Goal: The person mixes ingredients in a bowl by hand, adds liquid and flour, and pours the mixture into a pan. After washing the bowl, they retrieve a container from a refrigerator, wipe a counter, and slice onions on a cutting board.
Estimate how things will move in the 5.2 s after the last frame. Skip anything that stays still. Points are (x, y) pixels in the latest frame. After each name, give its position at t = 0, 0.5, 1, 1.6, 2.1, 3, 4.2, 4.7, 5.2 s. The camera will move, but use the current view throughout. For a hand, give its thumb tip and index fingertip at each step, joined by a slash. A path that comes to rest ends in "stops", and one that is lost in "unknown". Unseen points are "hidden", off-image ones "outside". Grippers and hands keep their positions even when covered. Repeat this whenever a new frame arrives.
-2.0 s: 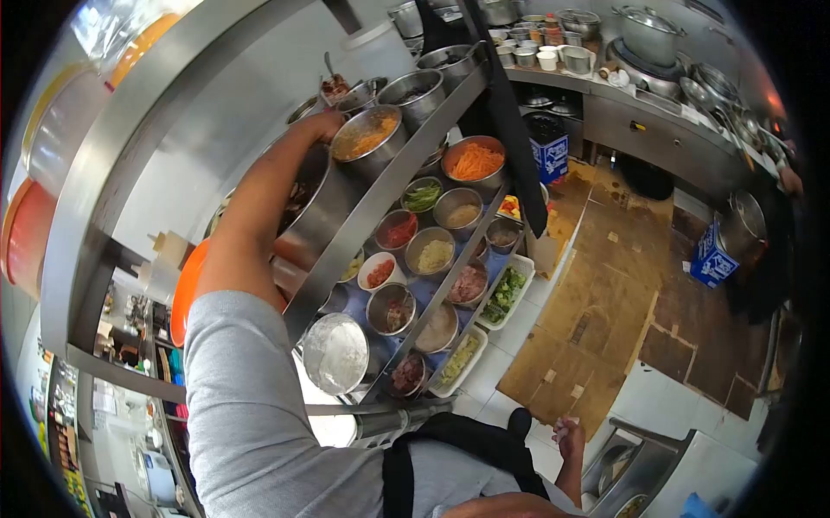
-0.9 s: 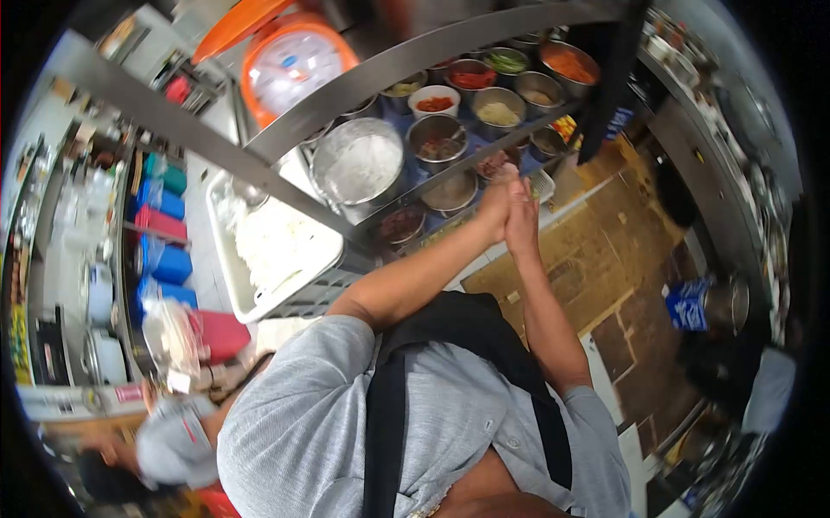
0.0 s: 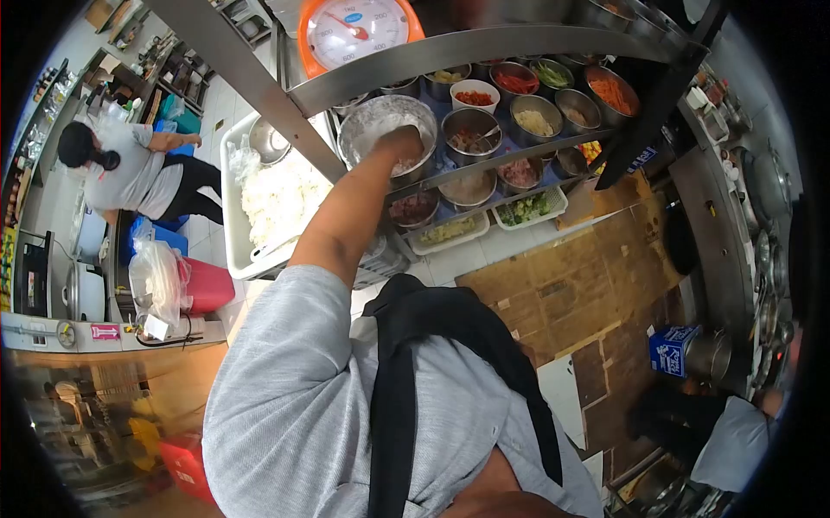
piece of raw meat: hidden hidden hidden hidden (402, 195) (172, 322) (189, 87) (233, 44) (258, 26)
left hand: (415, 152)/(411, 148) (411, 156)/(406, 148) (401, 160)/(398, 155) (403, 152)/(400, 146) (397, 185)/(408, 170) (169, 322)/(168, 317) (189, 86)/(191, 82) (234, 43)/(234, 41) (258, 24)/(262, 22)
right hand: (513, 341)/(507, 345) (508, 359)/(505, 362) (510, 363)/(510, 366) (507, 360)/(507, 367) (480, 329)/(480, 335) (167, 284)/(172, 278) (209, 27)/(219, 24) outside outside

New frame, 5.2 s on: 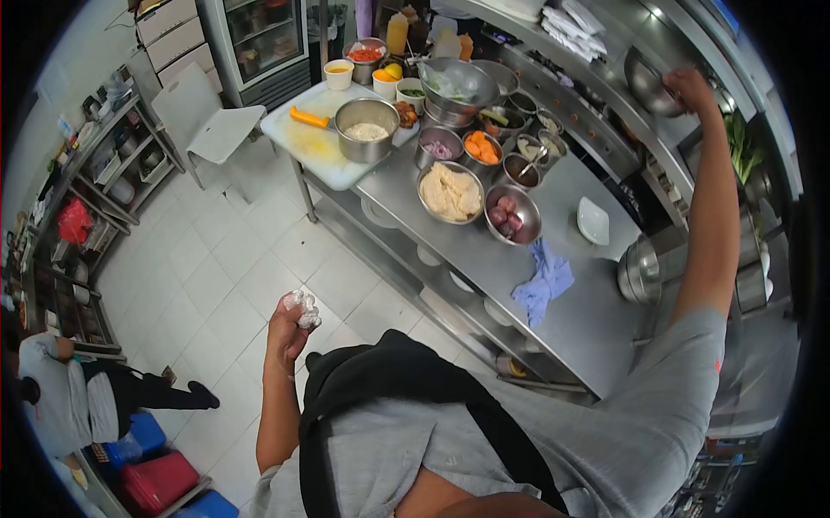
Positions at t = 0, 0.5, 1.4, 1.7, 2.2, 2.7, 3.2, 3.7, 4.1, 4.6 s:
piece of raw meat: (305, 310) (302, 296) (191, 125) (202, 141) (233, 69) (278, 37) (344, 25) (400, 31) (429, 55) (457, 93)
steel mixing bowl: (651, 83) (655, 81) (156, 150) (168, 113) (216, 43) (269, 11) (344, 4) (403, 11) (437, 39) (467, 80)
left hand: (302, 305)/(300, 292) (301, 292)/(301, 279) (186, 135)/(201, 116) (200, 126)/(211, 116) (229, 66)/(237, 61) (283, 23)/(286, 24) (344, 15)/(344, 18) (401, 22)/(399, 27) (435, 48)/(433, 52) (462, 85)/(459, 87)
right hand: (664, 74)/(670, 83) (676, 71)/(679, 72) (226, 200)/(231, 184) (211, 160)/(214, 146) (232, 81)/(237, 72) (272, 47)/(279, 41) (336, 32)/(343, 29) (395, 17)/(405, 17) (452, 50)/(452, 57) (463, 119)/(462, 122)

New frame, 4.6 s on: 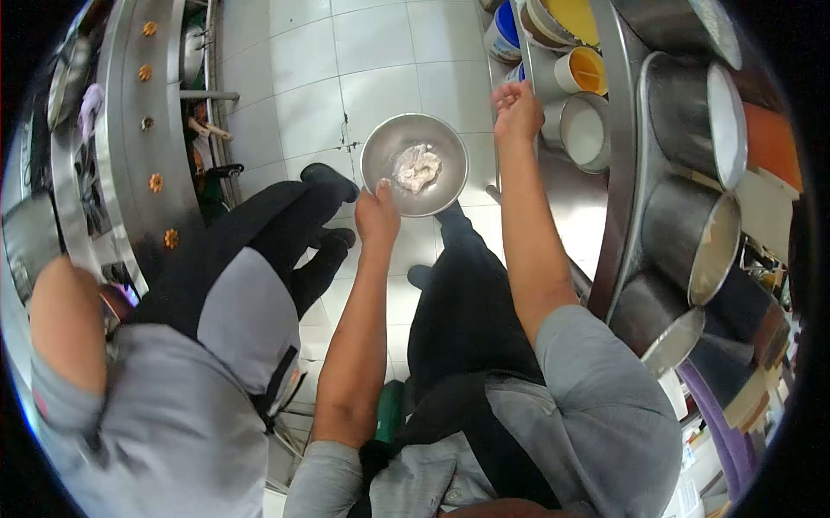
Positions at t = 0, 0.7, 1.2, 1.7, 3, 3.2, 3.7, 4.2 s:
piece of raw meat: (416, 168) (464, 108) (466, 98) (464, 103) (474, 101) (479, 97) (476, 100) (498, 241)
steel mixing bowl: (415, 164) (463, 106) (469, 96) (467, 101) (472, 99) (477, 94) (474, 98) (480, 240)
white cup of beaten egg: (581, 71) (555, 85) (526, 90) (512, 93) (529, 97) (537, 94) (553, 85) hidden
left hand: (383, 181)/(381, 186) (440, 108)/(432, 116) (448, 94)/(437, 101) (450, 98)/(437, 107) (450, 100)/(444, 106) (455, 97)/(450, 102) (452, 99)/(445, 103) (498, 253)/(492, 225)
right hand: (526, 81)/(514, 83) (548, 93)/(543, 96) (524, 106)/(513, 107) (509, 111)/(507, 117) (524, 111)/(519, 110) (531, 104)/(526, 103) (502, 105)/(509, 99) (508, 254)/(509, 236)

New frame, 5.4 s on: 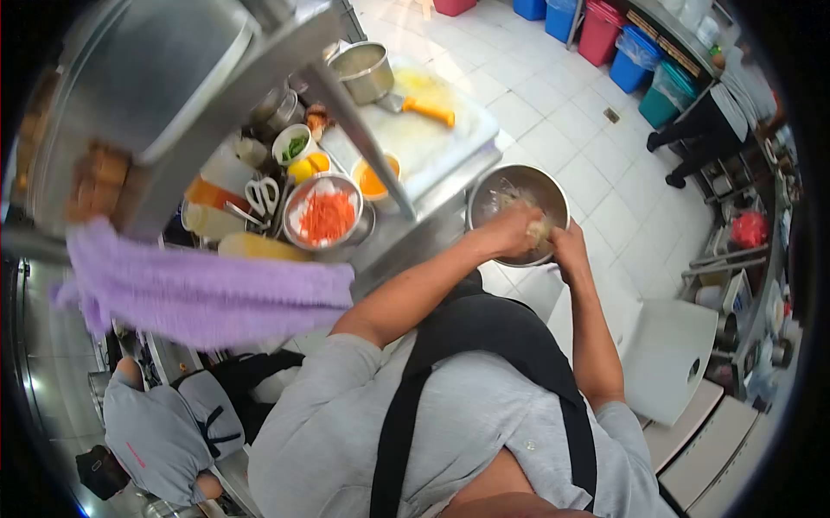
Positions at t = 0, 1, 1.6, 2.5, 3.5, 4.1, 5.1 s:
piece of raw meat: (536, 231) (429, 77) (425, 67) (429, 62) (429, 62) (421, 62) (402, 56)
steel mixing bowl: (517, 215) (419, 64) (419, 64) (419, 64) (419, 64) (419, 64) (406, 65)
steel pot of breadcrumbs: (362, 73) (362, 73) (344, 37) (385, 35) (379, 39) (332, 46) (337, 62)
left hand: (531, 242)/(538, 223) (429, 80)/(424, 81) (407, 70)/(402, 71) (388, 79)/(378, 84) (370, 93)/(364, 96) (429, 69)/(401, 71) (404, 68)/(391, 63)
right hand: (553, 230)/(546, 215) (432, 51)/(430, 55) (366, 18)/(356, 26) (400, 22)/(378, 2) (388, 24)/(363, 7) (353, 31)/(357, 39) (409, 43)/(419, 51)

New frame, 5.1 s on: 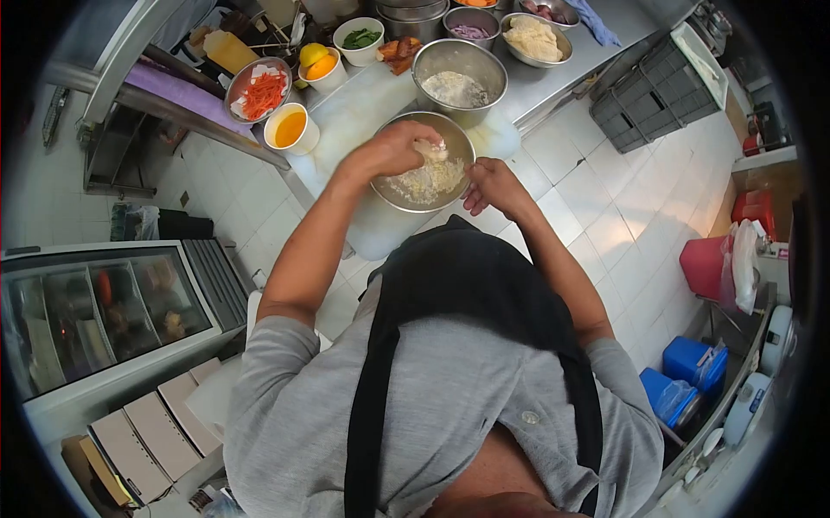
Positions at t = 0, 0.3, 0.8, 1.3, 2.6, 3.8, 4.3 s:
piece of raw meat: (433, 155) (444, 164) (433, 171) (423, 155) (439, 175) (344, 225) (201, 284)
steel mixing bowl: (421, 162) (420, 160) (423, 162) (420, 163) (429, 167) (327, 238) (201, 287)
left hand: (416, 159)/(433, 143) (438, 180)/(438, 143) (417, 158)/(425, 131) (412, 159)/(427, 135) (431, 152)/(424, 139) (334, 249)/(340, 233) (199, 291)/(200, 279)
right hand: (469, 166)/(465, 180) (467, 163)/(463, 178) (468, 163)/(464, 179) (466, 167)/(464, 180) (465, 178)/(458, 181) (376, 228)/(371, 229) (220, 270)/(224, 273)

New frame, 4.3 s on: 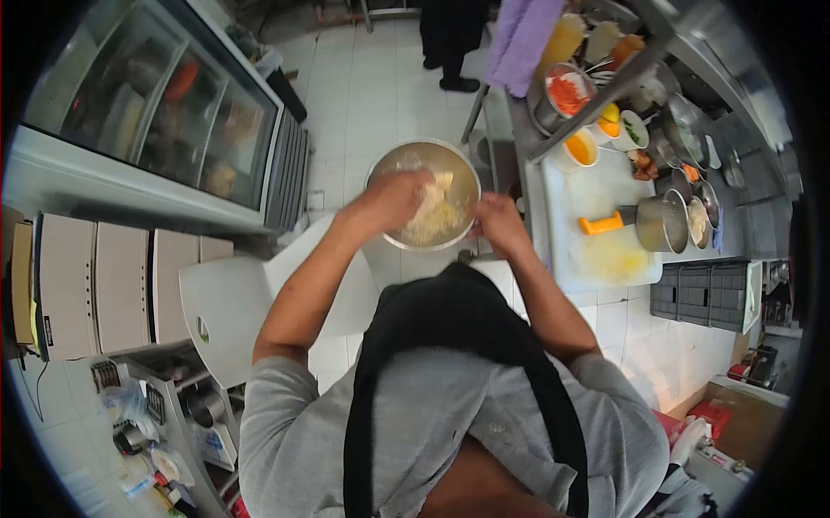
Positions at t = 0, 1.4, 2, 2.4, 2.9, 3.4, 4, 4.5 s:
piece of raw meat: (437, 194) outside outside outside outside outside outside outside
steel mixing bowl: (424, 196) outside outside outside outside outside outside outside
left hand: (420, 198)/(428, 186) outside outside outside outside outside outside outside
right hand: (470, 203)/(465, 208) outside outside outside outside outside outside outside

